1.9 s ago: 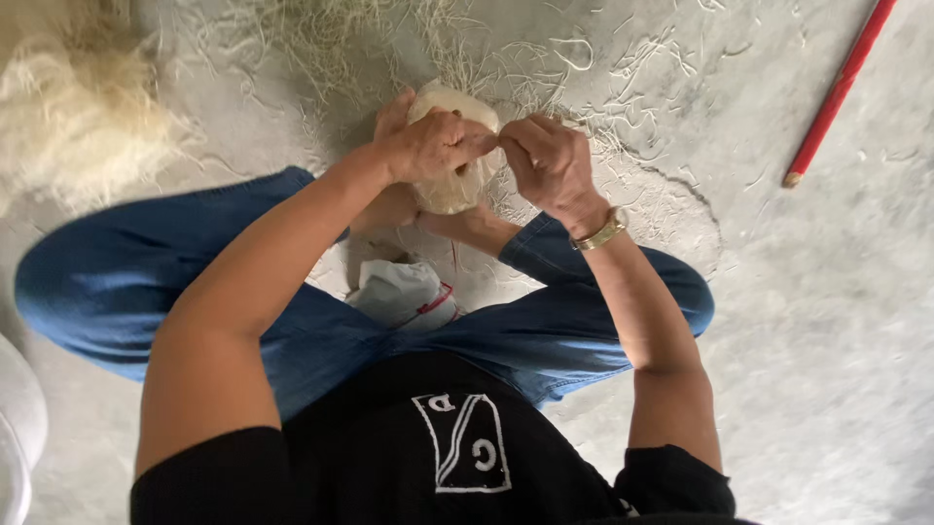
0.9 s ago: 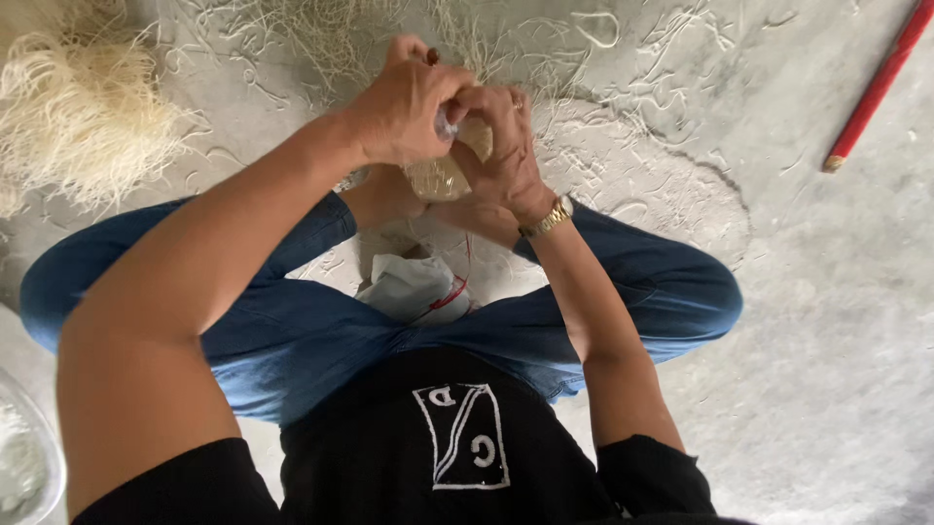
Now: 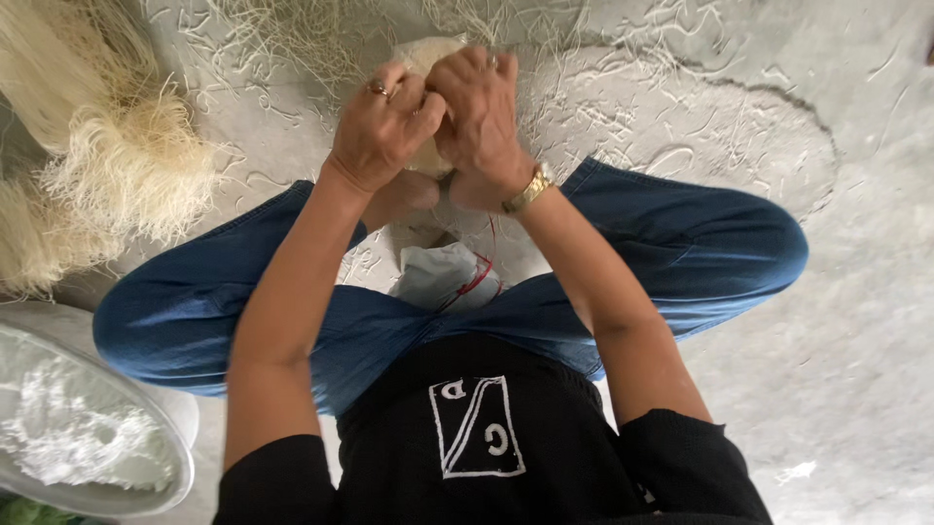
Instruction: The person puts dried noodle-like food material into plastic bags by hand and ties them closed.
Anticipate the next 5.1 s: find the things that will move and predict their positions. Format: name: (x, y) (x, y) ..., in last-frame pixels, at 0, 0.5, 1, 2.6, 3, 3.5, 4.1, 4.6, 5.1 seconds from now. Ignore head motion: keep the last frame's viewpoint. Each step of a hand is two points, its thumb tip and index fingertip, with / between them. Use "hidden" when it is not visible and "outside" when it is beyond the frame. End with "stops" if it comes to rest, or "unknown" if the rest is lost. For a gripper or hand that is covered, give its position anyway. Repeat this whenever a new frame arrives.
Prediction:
clear plastic bag filled with noodles: (430, 102) (438, 90) (430, 105) (448, 84) (417, 83) (400, 55) (374, 24) (412, 79) (342, 11)
left hand: (425, 88)/(435, 108) (423, 108)/(426, 96) (404, 73)/(431, 77) (387, 84)/(434, 104) outside/(430, 12) (402, 94)/(425, 105) (379, 7)/(385, 38) (403, 139)/(407, 145) (428, 43)/(425, 54)
right hand: (436, 96)/(433, 105) (440, 90)/(430, 97) (429, 101)/(420, 83) (503, 94)/(498, 111) (464, 61)/(465, 87) (447, 79)/(439, 93) (443, 42)/(438, 55) (459, 126)/(443, 140) (432, 87)/(412, 41)

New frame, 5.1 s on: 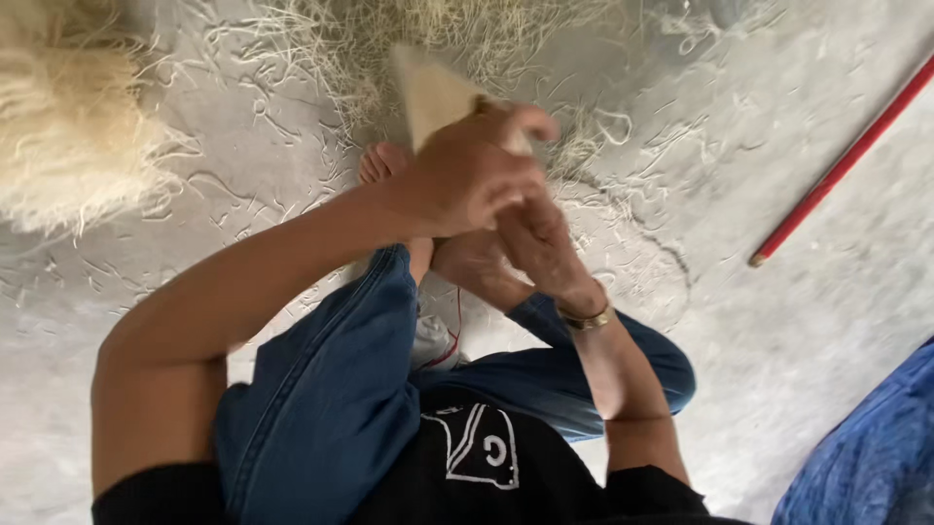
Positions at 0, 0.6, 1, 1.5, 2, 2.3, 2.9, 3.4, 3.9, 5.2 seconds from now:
clear plastic bag filled with noodles: (452, 117) (457, 174) (475, 176) (475, 172) (467, 160) (462, 158) (465, 154) (487, 154) (480, 150) (469, 141)
left hand: (536, 196)/(528, 201) (501, 232)/(512, 216) (544, 212)/(540, 209) (545, 203)/(524, 203) (535, 177)/(524, 197) (553, 194)/(531, 175) (525, 195)/(529, 194) (503, 212)/(501, 195) (500, 213)/(482, 221) (473, 228)/(459, 216)
right hand: (507, 213)/(503, 168) (534, 205)/(520, 205) (575, 198)/(581, 165) (552, 213)/(550, 215) (559, 192)/(547, 195) (542, 180)/(539, 191) (523, 199)/(524, 191) (525, 201)/(519, 196) (514, 211)/(511, 203) (494, 216)/(498, 220)

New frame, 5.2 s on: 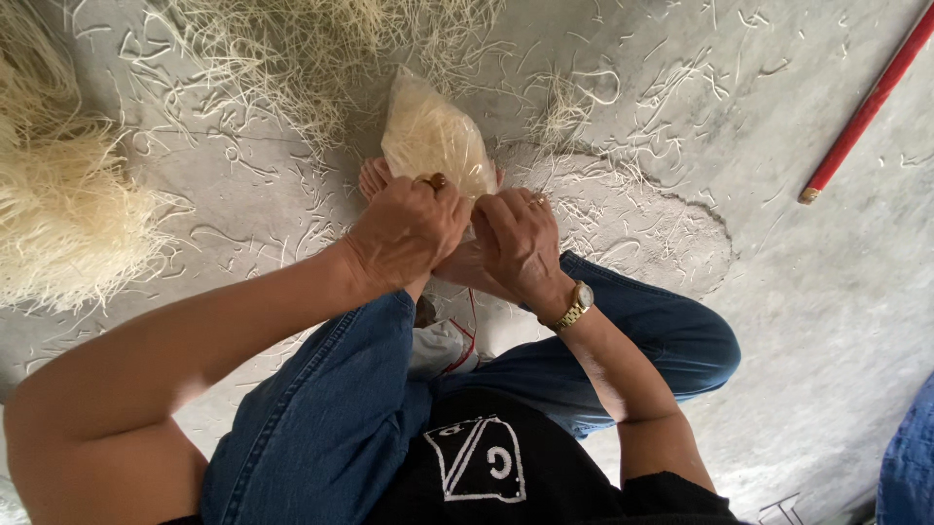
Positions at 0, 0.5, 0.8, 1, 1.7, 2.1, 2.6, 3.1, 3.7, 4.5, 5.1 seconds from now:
clear plastic bag filled with noodles: (435, 146) (457, 149) (464, 167) (468, 186) (447, 206) (471, 148) (422, 166) (467, 140) (405, 110) (397, 104) (419, 176)
left hand: (460, 232)/(443, 224) (460, 167)/(442, 139) (457, 169)/(469, 136) (476, 228)/(473, 137) (449, 248)/(465, 147) (328, 187)/(361, 88) (412, 219)/(385, 130) (364, 148)/(336, 66) (371, 137)/(385, 98) (350, 130)/(336, 99) (418, 201)/(401, 145)
right hand: (473, 220)/(480, 223) (449, 239)/(519, 147) (538, 202)/(549, 96) (535, 215)/(515, 105) (486, 253)/(468, 150) (554, 166)/(536, 139) (456, 199)/(472, 117) (503, 170)/(503, 125) (442, 133)/(451, 110) (458, 151)/(455, 116) (462, 211)/(462, 162)

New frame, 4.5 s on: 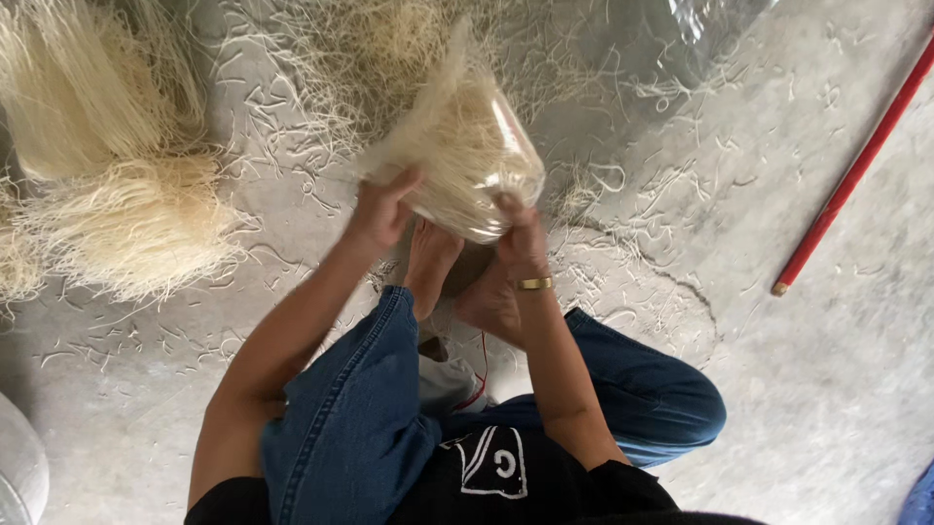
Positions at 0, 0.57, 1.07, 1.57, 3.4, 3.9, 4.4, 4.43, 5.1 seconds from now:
clear plastic bag filled with noodles: (460, 153) (470, 210) (532, 41) (559, 167) hidden hidden hidden hidden hidden
empty clear plastic bag: (686, 36) (686, 36) (686, 36) (686, 36) (686, 36) (686, 36) (686, 36) (686, 36) outside
left hand: (422, 166)/(410, 145) (464, 231)/(454, 186) (367, 150)/(359, 130) (483, 252)/(496, 207) outside outside outside/(544, 488) (547, 488)/(602, 415) (634, 30)/outside
right hand: (504, 194)/(501, 169) (505, 239)/(507, 203) (590, 116)/(570, 98) (546, 138)/(539, 99) unknown

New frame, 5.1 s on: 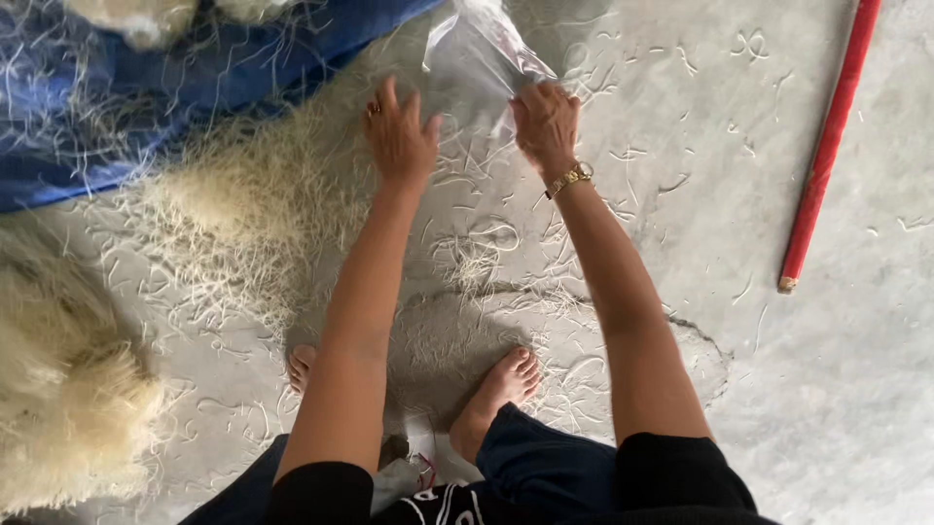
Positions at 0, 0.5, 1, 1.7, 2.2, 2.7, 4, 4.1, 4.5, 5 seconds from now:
empty clear plastic bag: (482, 61) (428, 118) (459, 463) (454, 412) (409, 225) (427, 233) (480, 188) stops
bundle of dried noodles: (73, 430) (73, 430) (73, 430) (73, 430) (73, 430) (73, 430) (81, 428) (91, 420) (161, 412) (175, 416)
left hand: (447, 101)/(418, 78) (396, 155)/(396, 157) (471, 461)/(427, 451) (407, 422)/(417, 433) (292, 302)/(307, 283) (417, 351)/(464, 357) (60, 498)/outside outside/(116, 505) (133, 430)/(144, 450) (175, 429)/(177, 451)
right hand: (511, 81)/(515, 89) (485, 169)/(487, 154) (467, 454)/(484, 457) (493, 432)/(472, 433) (404, 419)/(384, 393) (460, 262)/(390, 301) (82, 390)/(105, 354) (75, 381)/(118, 347) (166, 409)/(183, 380) (114, 456)/(151, 387)

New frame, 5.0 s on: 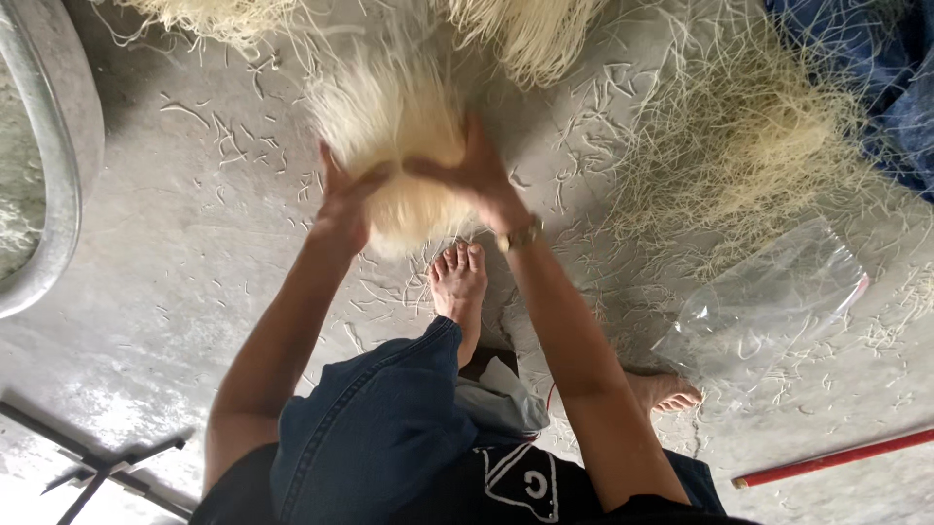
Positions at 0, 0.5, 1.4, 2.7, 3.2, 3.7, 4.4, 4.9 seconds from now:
empty clear plastic bag: (766, 303) (766, 303) (766, 303) (766, 303) (700, 341) (705, 346) (722, 317) (711, 294)
bundle of dried noodles: (401, 153) (397, 229) (758, 448) outside (648, 463) (636, 389) (645, 382) (636, 376)
left hand: (400, 171)/(321, 156) (397, 259)/(376, 215) outside/(822, 409) (686, 351)/(726, 368) (669, 362)/(704, 397) (693, 371)/(732, 372) (726, 368)/(750, 376) (716, 340)/(756, 363)
right hand: (406, 169)/(452, 126) (386, 265)/(417, 216) (682, 439)/(745, 392) outside (662, 496)/(679, 449) (651, 425)/(667, 397) (656, 394)/(711, 374) (651, 388)/(709, 366)

